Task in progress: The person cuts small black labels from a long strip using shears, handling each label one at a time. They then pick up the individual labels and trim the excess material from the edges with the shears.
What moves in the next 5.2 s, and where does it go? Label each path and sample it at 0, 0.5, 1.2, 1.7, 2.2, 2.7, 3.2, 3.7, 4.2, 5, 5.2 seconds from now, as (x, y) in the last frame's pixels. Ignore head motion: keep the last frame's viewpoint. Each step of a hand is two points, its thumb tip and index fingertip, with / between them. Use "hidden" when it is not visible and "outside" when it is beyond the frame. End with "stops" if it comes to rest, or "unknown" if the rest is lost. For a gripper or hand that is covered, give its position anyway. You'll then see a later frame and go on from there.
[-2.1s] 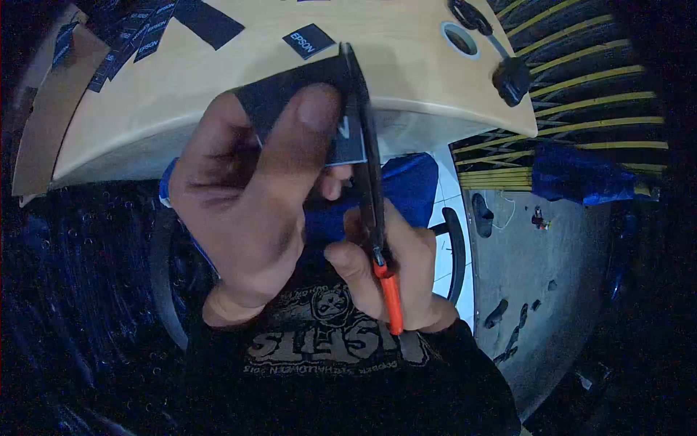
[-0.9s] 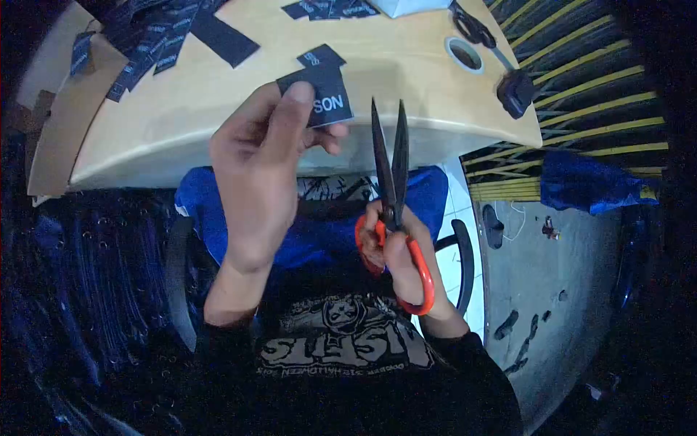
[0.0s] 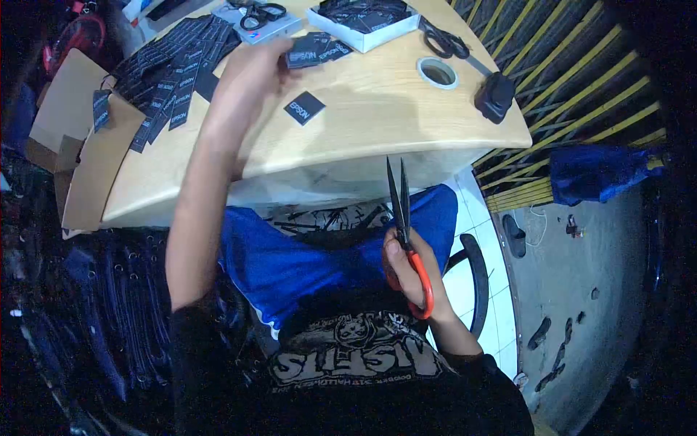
shears with orange handles: (404, 237) (399, 240) (424, 161) (399, 163) (389, 198) (366, 264) (363, 265) (361, 263) (366, 261) (369, 258) (366, 254)
small black EPSON label: (304, 107) (304, 107) (362, 163) (331, 183) (287, 168) (302, 172) (304, 175) (308, 173) (308, 167) (304, 155) (300, 153)
left hand: (285, 42)/(296, 60) (296, 115)/(288, 94) (348, 187)/(340, 155) (326, 204)/(328, 185) (290, 184)/(292, 171) (310, 200)/(295, 181) (298, 211)/(285, 174) (304, 208)/(288, 172) (307, 208)/(296, 166) (308, 189)/(303, 157) (308, 190)/(304, 157)
right hand: (387, 245)/(389, 250) (382, 247)/(385, 250) (373, 174)/(389, 159) (345, 200)/(355, 156) (341, 220)/(356, 187) (325, 307)/(344, 252) (309, 305)/(339, 248) (313, 304)/(342, 250) (317, 289)/(348, 252) (316, 275)/(348, 240) (312, 268)/(348, 236)

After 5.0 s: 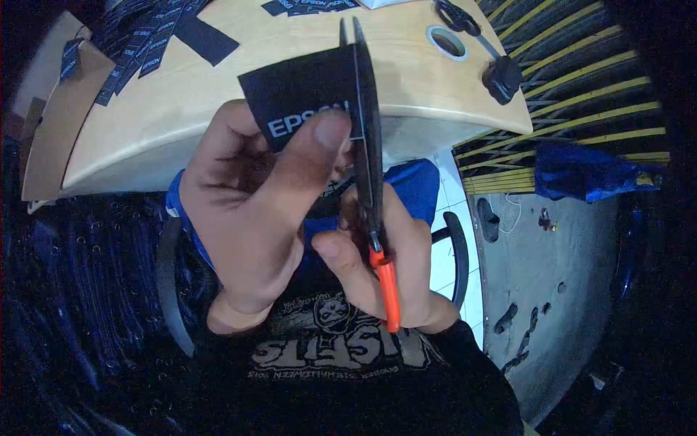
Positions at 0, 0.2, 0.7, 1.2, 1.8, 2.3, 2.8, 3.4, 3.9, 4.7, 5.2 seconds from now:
shears with orange handles: (374, 229) (369, 225) (366, 222) (361, 219) (354, 216) (365, 214) (359, 219) (359, 218) (362, 218) (356, 212) (353, 214)
small black EPSON label: (303, 96) (298, 93) (293, 92) (284, 91) (271, 91) (273, 94) (292, 113) (296, 110) (301, 111) (289, 107) (289, 114)
left hand: (317, 129)/(311, 89) (317, 131)/(311, 90) (307, 130)/(302, 89) (299, 127)/(297, 86) (279, 137)/(281, 86) (273, 135)/(278, 86) (298, 134)/(307, 108) (300, 129)/(305, 102) (309, 126)/(309, 101) (294, 117)/(300, 101) (299, 121)/(306, 90)
right hand: (310, 248)/(345, 206) (304, 240)/(346, 201) (305, 233)/(340, 199) (303, 230)/(337, 199) (296, 227)/(336, 211) (299, 250)/(336, 195) (294, 242)/(331, 191) (308, 225)/(334, 164) (299, 247)/(335, 165) (295, 221)/(328, 180) (297, 226)/(324, 165)

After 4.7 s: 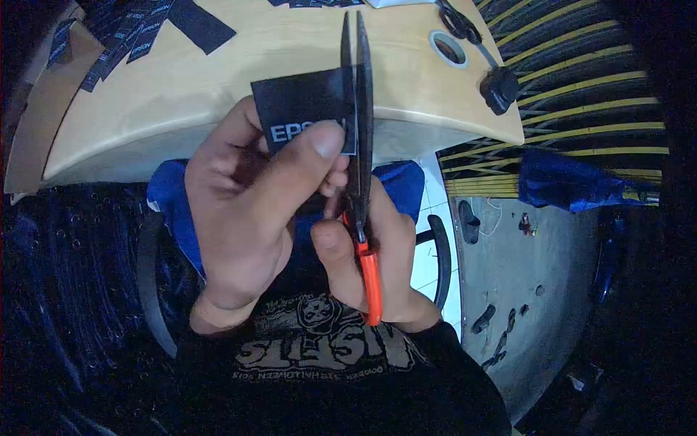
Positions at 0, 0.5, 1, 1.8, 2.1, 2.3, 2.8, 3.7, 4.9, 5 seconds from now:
shears with orange handles: (360, 223) (360, 227) (361, 239) (358, 239) (357, 238) (350, 235) (370, 214) (384, 206) (463, 94) (467, 80)
small black EPSON label: (307, 112) (306, 121) (293, 132) (295, 140) (292, 139) (287, 138) (291, 109) hidden hidden hidden
black strip of EPSON labels: (197, 23) (197, 23) (197, 23) (197, 23) (197, 23) (197, 23) (197, 23) (203, 23) (294, 124) (299, 104)
left hand: (314, 126)/(317, 106) (321, 132)/(324, 95) (313, 126)/(311, 113) (314, 135)/(301, 106) (311, 133)/(295, 104) (307, 128)/(291, 97) (309, 92)/(309, 94) (194, 36)/(213, 13) (288, 87)/(276, 31) (262, 148)/(251, 123)
right hand: (297, 231)/(331, 189) (304, 240)/(329, 172) (311, 291)/(330, 216) (310, 256)/(333, 218) (305, 244)/(330, 212) (299, 245)/(325, 200) (343, 250)/(340, 210) (361, 213)/(367, 210) (358, 134)/(385, 79) (372, 99)/(403, 55)

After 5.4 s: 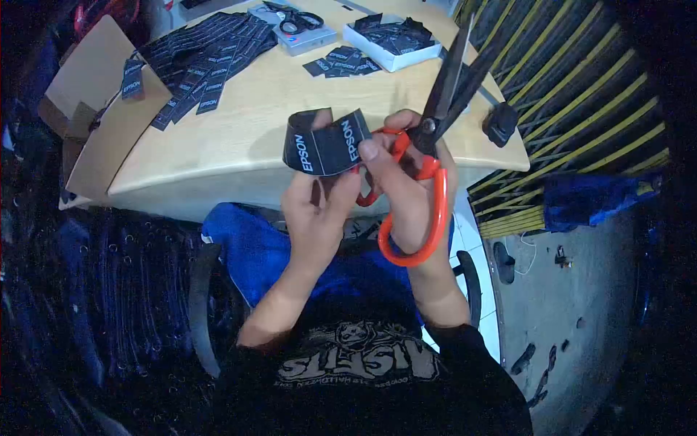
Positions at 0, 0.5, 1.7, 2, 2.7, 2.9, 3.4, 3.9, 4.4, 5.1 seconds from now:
shears with orange handles: (427, 133) (418, 168) (389, 238) (390, 238) (386, 233) (384, 232) (380, 230) (375, 227) (372, 228) (409, 187)
black strip of EPSON labels: (310, 146) (308, 132) (322, 143) (324, 144) (322, 140) (317, 139) (314, 135) (312, 136) (305, 143) (307, 152)
left hand: (351, 170)/(334, 134) (339, 145)/(340, 135) (353, 163)/(361, 164) (359, 162)/(363, 164) (356, 159)/(364, 166) (354, 156)/(359, 161) (349, 145)/(356, 163) (335, 145)/(348, 164) (332, 149)/(342, 170) (329, 164)/(340, 170)
right hand: (368, 149)/(386, 124) (367, 173)/(389, 152) (336, 265)/(364, 210) (340, 259)/(366, 214) (340, 243)/(363, 216) (339, 240)/(364, 214) (338, 233)/(360, 210) (337, 230)/(358, 214) (332, 231)/(351, 215) (387, 203)/(387, 195)

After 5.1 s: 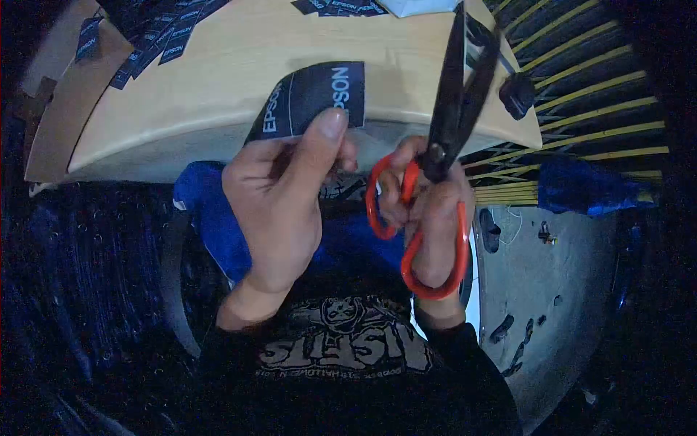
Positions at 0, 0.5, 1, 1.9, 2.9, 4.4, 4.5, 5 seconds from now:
shears with orange handles: (437, 160) (483, 118) (509, 113) (390, 225) (383, 224) (372, 175) (369, 171) (367, 163)
black strip of EPSON labels: (296, 101) (327, 119) (319, 118) (318, 80) (314, 104) (302, 79) (299, 77) (297, 70)
left hand: (327, 120)/(341, 128) (354, 148)/(363, 136) (343, 136)/(332, 108) (329, 96)/(330, 90) (354, 121)/(342, 95) (340, 85)/(343, 83) (339, 85)/(340, 85) (337, 77)/(341, 84)
right hand: (408, 181)/(402, 167) (402, 137)/(423, 99) (432, 123)/(455, 84) (348, 238)/(360, 216) (325, 242)/(351, 198) (338, 175)/(355, 179) (338, 170)/(352, 176) (338, 160)/(354, 171)

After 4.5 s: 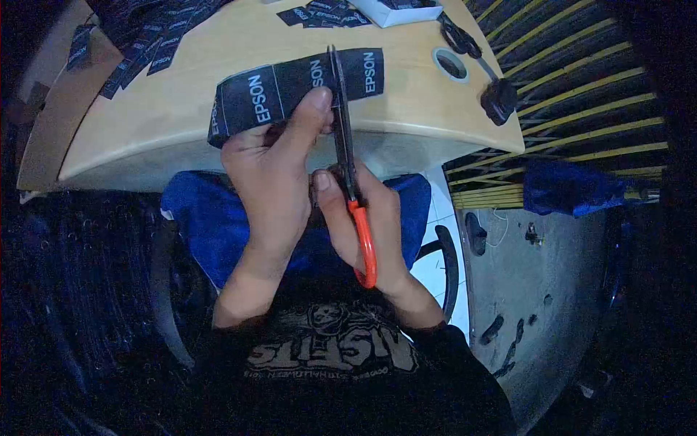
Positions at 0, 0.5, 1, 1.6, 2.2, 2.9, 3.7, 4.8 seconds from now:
shears with orange handles: (348, 181) (347, 173) (345, 169) (357, 146) (400, 135) (387, 186) (344, 218) (336, 182)
black strip of EPSON labels: (280, 92) (278, 84) (269, 83) (265, 75) (307, 141) (271, 107) (272, 117) (281, 90)
left hand: (318, 98)/(319, 99) (316, 90)/(321, 97) (313, 84)/(319, 96) (291, 81)/(300, 88) (331, 161)/(338, 147) (289, 111)/(289, 104) (304, 122)/(296, 112) (306, 92)/(305, 93)
right hand: (319, 180)/(333, 185) (318, 171)/(334, 181) (317, 169)/(334, 178) (327, 148)/(340, 165) (361, 147)/(365, 152) (344, 193)/(357, 184) (297, 232)/(319, 196) (306, 179)/(327, 187)

